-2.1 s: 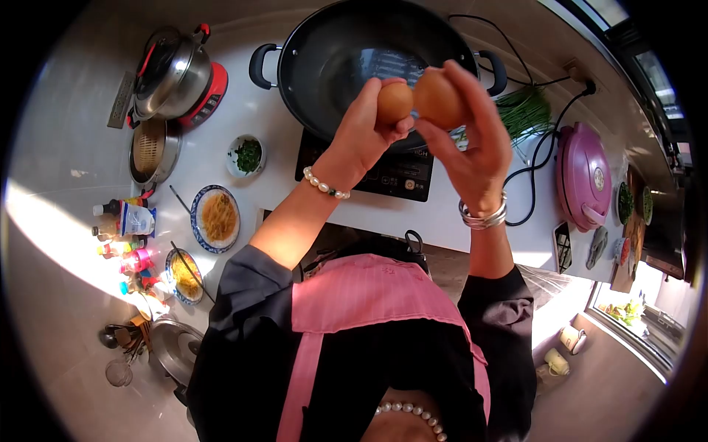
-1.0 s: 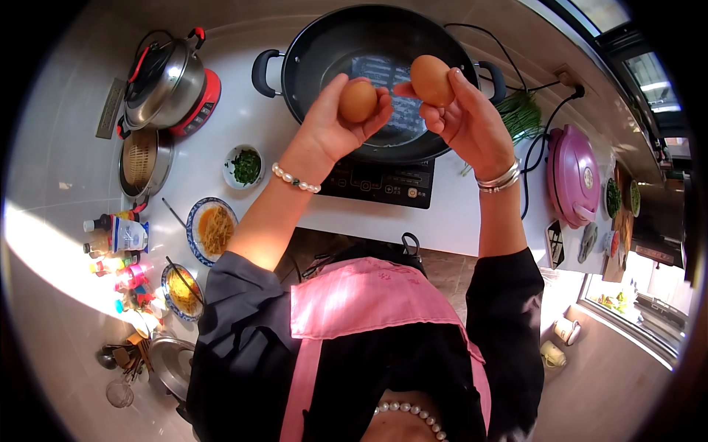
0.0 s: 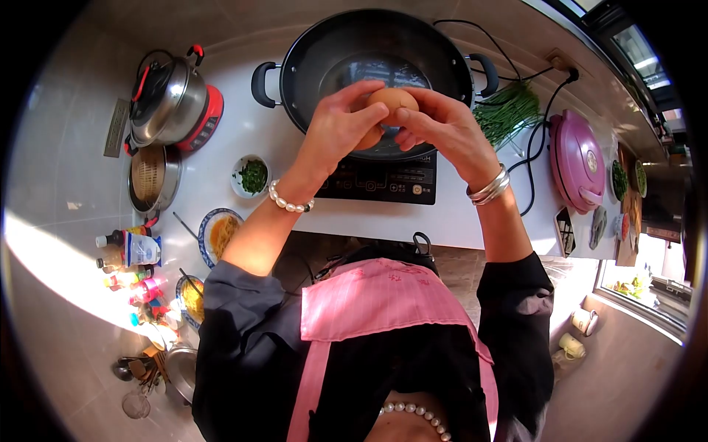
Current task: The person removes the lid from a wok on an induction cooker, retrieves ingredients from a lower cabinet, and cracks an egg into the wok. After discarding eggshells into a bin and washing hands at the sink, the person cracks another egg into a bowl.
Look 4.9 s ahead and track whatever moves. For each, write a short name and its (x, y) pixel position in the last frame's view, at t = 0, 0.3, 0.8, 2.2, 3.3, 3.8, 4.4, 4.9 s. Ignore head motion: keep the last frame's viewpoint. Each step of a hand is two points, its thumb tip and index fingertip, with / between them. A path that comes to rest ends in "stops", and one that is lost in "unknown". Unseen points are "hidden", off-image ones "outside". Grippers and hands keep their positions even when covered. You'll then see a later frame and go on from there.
brown egg: (393, 106) (394, 109) (385, 104) (371, 80) (369, 89) (372, 87) (372, 93) (371, 95)
brown egg: (367, 137) (368, 138) (357, 130) (343, 96) (343, 101) (344, 98) (342, 103) (340, 104)
left hand: (381, 106)/(382, 89) (386, 107)/(382, 92) (390, 104)/(387, 103) (383, 74)/(376, 80) (380, 82)/(375, 87) (383, 80)/(376, 86) (370, 91)/(368, 92) (368, 99)/(364, 92)
right hand: (401, 113)/(394, 97) (405, 111)/(392, 102) (397, 100)/(384, 101) (376, 74)/(373, 85) (374, 83)/(373, 85) (377, 85)/(374, 83) (379, 93)/(373, 89) (377, 103)/(372, 94)

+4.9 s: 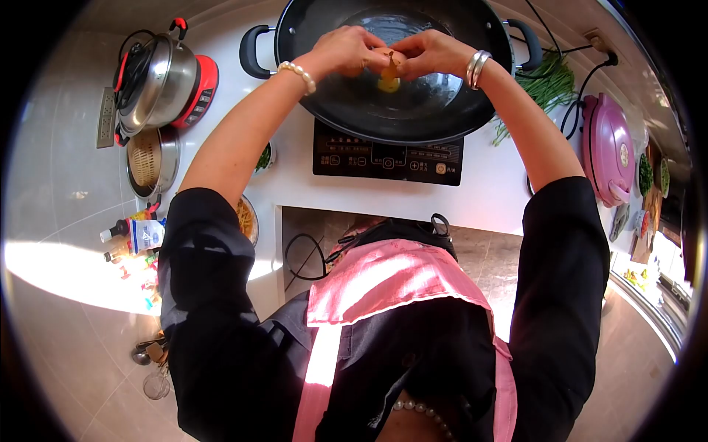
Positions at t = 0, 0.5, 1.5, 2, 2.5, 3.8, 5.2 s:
brown egg: (388, 60) (387, 59) (401, 26) (391, 31) (626, 195) (623, 326) hidden
brown egg: (351, 70) (345, 67) (330, 59) (361, 74) (465, 128) (647, 302) (584, 355)
left hand: (385, 64)/(380, 55) (379, 65)/(380, 50) (353, 18)/(376, 22) (347, 13)/(424, 40) (460, 76)/(494, 99) (651, 296)/(650, 299) (580, 357)/(587, 349)
right hand: (396, 70)/(390, 57) (405, 67)/(399, 62) (453, 11)/(422, 1) (389, 23)/(372, 17) (640, 202)/(633, 162) (624, 329)/(625, 324) (605, 331)/(608, 327)

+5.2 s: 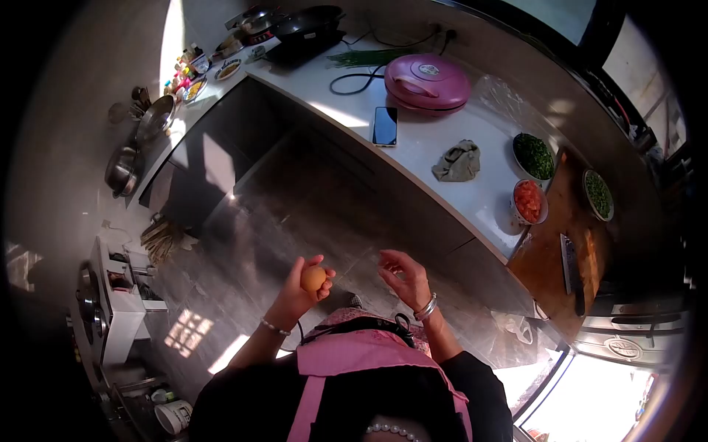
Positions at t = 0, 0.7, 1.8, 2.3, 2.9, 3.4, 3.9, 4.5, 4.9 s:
brown egg: (313, 278) (227, 139) (260, 59) (278, 70) (281, 65) (289, 68) (346, 135) (493, 256) (506, 288)
left hand: (299, 257)/(320, 259) (211, 137)/(228, 137) (260, 54)/(271, 63) (277, 61)/(284, 71) (284, 55)/(286, 68) (293, 57)/(295, 73) (358, 118)/(355, 140) (508, 240)/(497, 265) (516, 272)/(506, 287)
right hand: (382, 273)/(383, 254) (227, 140)/(224, 123) (257, 60)/(263, 53) (290, 75)/(292, 76) (306, 145)/(303, 144) (303, 143)/(305, 143) (347, 275)/(348, 268) (488, 368)/(490, 364) (556, 355)/(560, 354)

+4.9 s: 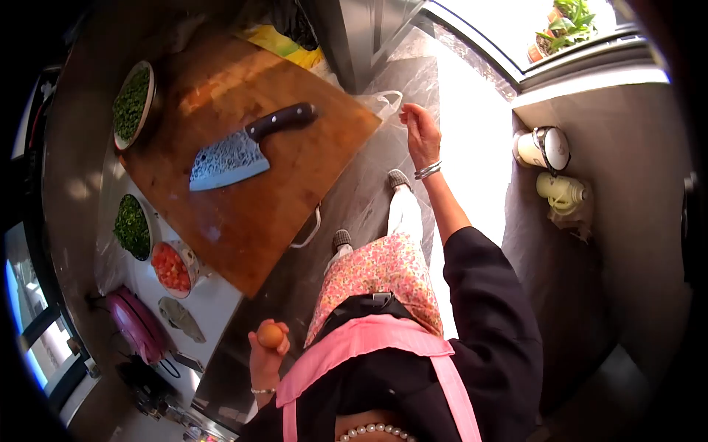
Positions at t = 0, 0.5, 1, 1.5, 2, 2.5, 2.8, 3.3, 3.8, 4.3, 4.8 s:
brown egg: (270, 335) (329, 343) (328, 422) outside outside outside outside outside outside outside outside
gray cabinet door: hidden hidden (264, 418) (264, 418) (264, 418) (264, 418) (264, 418) (264, 418) (264, 418) (274, 426) (251, 405)
left hand: (246, 333)/(271, 321) (303, 351)/(320, 330) (323, 431)/(323, 416) outside outside outside outside outside outside outside outside/(322, 441)
right hand: (410, 116)/(408, 108) (386, 92)/(379, 90) (321, 401)/(304, 396) outside outside outside outside outside outside outside (261, 431)/(259, 430)

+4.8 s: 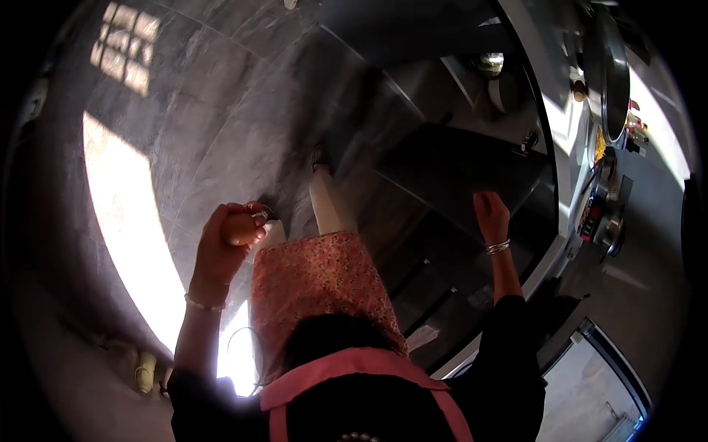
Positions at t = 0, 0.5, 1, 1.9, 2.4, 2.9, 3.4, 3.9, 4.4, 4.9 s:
brown egg: (239, 229) (245, 170) (251, 121) (302, 126) (569, 336) (516, 322) (518, 343) (518, 359) (518, 373) (472, 396)
small white bowl: (503, 94) (503, 94) (500, 121) (518, 229) (514, 322) (475, 368) stops
gray cabinet door: (465, 177) (465, 177) (465, 177) (465, 177) (465, 177) (465, 177) (474, 216) (488, 187) (571, 360) hidden
left hand: (240, 211)/(248, 216) (242, 152)/(250, 158) (261, 121)/(258, 114) (299, 99)/(316, 111) (596, 284)/(590, 311) (528, 315)/(523, 316) (490, 261)/(488, 260) (483, 211)/(478, 213) (519, 367)/(511, 367) (490, 363)/(492, 354)
right hand: (477, 195)/(481, 195) (496, 108)/(497, 110) (508, 72)/(511, 80) (524, 110)/(520, 115) (504, 353)/(507, 350) (471, 378)/(472, 376) (481, 385)/(490, 386) (506, 368)/(512, 368) (515, 381)/(526, 383) (473, 393)/(470, 399)

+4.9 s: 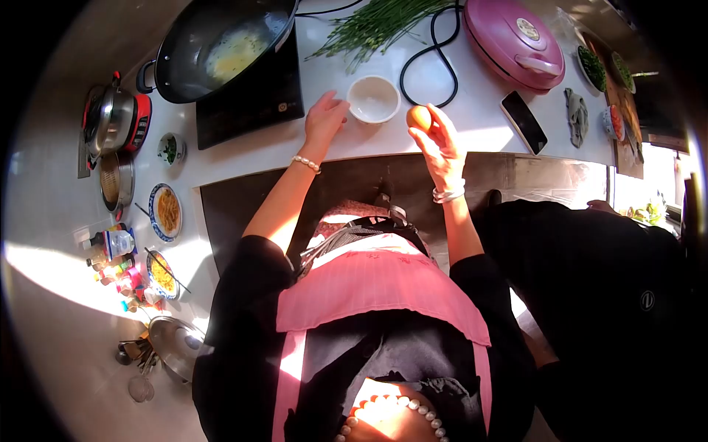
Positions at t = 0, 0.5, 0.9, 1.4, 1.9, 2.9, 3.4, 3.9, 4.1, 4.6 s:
brown egg: (419, 118) (399, 107) (396, 114) (385, 93) (377, 97) (377, 83) (366, 88) (570, 226) (602, 264) (622, 251)
left hand: (347, 105)/(335, 94) (352, 103)/(355, 88) (352, 104)/(357, 89) (370, 90)/(378, 80) (376, 98)/(381, 93) (366, 91)/(372, 71) (345, 71)/(375, 83) (583, 209)/(580, 207) (615, 253)/(610, 255) (622, 210)/(622, 214)
right hand: (411, 133)/(429, 109) (395, 120)/(404, 98) (394, 126)/(400, 102) (395, 89)/(392, 88) (375, 109)/(380, 91) (398, 106)/(393, 75) (373, 103)/(376, 73) (576, 233)/(585, 223) (606, 268)/(611, 262) (623, 255)/(623, 248)

